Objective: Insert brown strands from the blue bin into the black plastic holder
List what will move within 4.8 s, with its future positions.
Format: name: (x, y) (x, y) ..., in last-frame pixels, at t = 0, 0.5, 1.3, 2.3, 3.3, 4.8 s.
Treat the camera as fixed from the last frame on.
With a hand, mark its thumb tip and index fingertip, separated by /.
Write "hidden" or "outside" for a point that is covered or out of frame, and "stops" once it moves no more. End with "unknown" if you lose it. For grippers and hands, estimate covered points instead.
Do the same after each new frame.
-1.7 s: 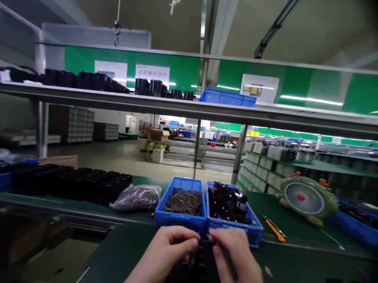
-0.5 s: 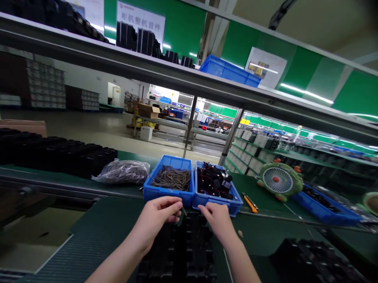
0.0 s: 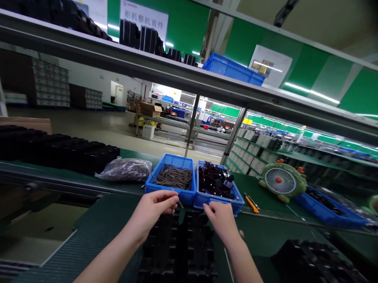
small bunch of brown strands: (175, 207) (177, 211) (179, 219) hidden hidden hidden
brown strand: hidden hidden hidden (204, 214) (206, 222) hidden
left hand: (179, 197)/(179, 196) (165, 207)/(166, 207) (180, 227)/(189, 199) (175, 210)/(176, 208) (166, 220)/(166, 219) (155, 177)/(158, 178)
right hand: (205, 204)/(211, 217) (201, 207)/(207, 218) (189, 223)/(182, 215) (207, 205)/(213, 219) (207, 220)/(212, 226) (178, 228)/(178, 230)

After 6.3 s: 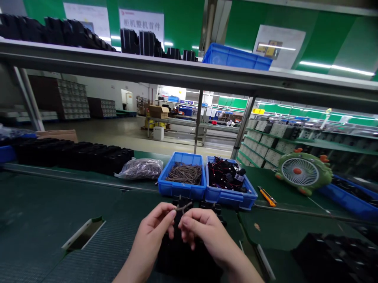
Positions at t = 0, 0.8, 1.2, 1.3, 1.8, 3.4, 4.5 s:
small bunch of brown strands: (182, 209) (167, 207) (163, 220) (160, 219) (157, 216) (154, 230) (152, 231)
brown strand: hidden (190, 213) (183, 221) (182, 221) (183, 219) (182, 225) hidden
left hand: (176, 212)/(176, 211) (166, 208)/(168, 209) (181, 223)/(165, 233) (182, 223)/(161, 232) (168, 212)/(150, 227) (180, 227)/(155, 241) (161, 231)/(151, 242)
right hand: (183, 220)/(181, 231) (197, 212)/(195, 215) (189, 219)/(180, 220) (188, 219)/(177, 220) (191, 212)/(194, 226) (188, 227)/(182, 228) (183, 221)/(175, 210)

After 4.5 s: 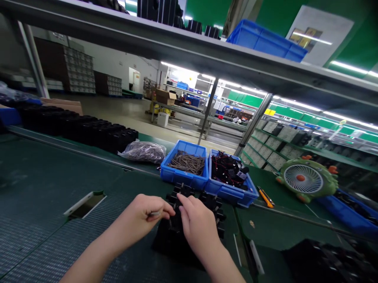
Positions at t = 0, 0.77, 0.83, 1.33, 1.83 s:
small bunch of brown strands: (155, 213) (160, 210) (160, 211) (171, 225) hidden
left hand: (163, 215)/(153, 224) (166, 217)/(154, 219) (166, 218)/(155, 220) (180, 233)/(176, 236) unknown
right hand: (184, 208)/(177, 196) (193, 207)/(186, 200) (193, 207)/(186, 200) (183, 226)/(175, 221) (191, 223)/(186, 226)

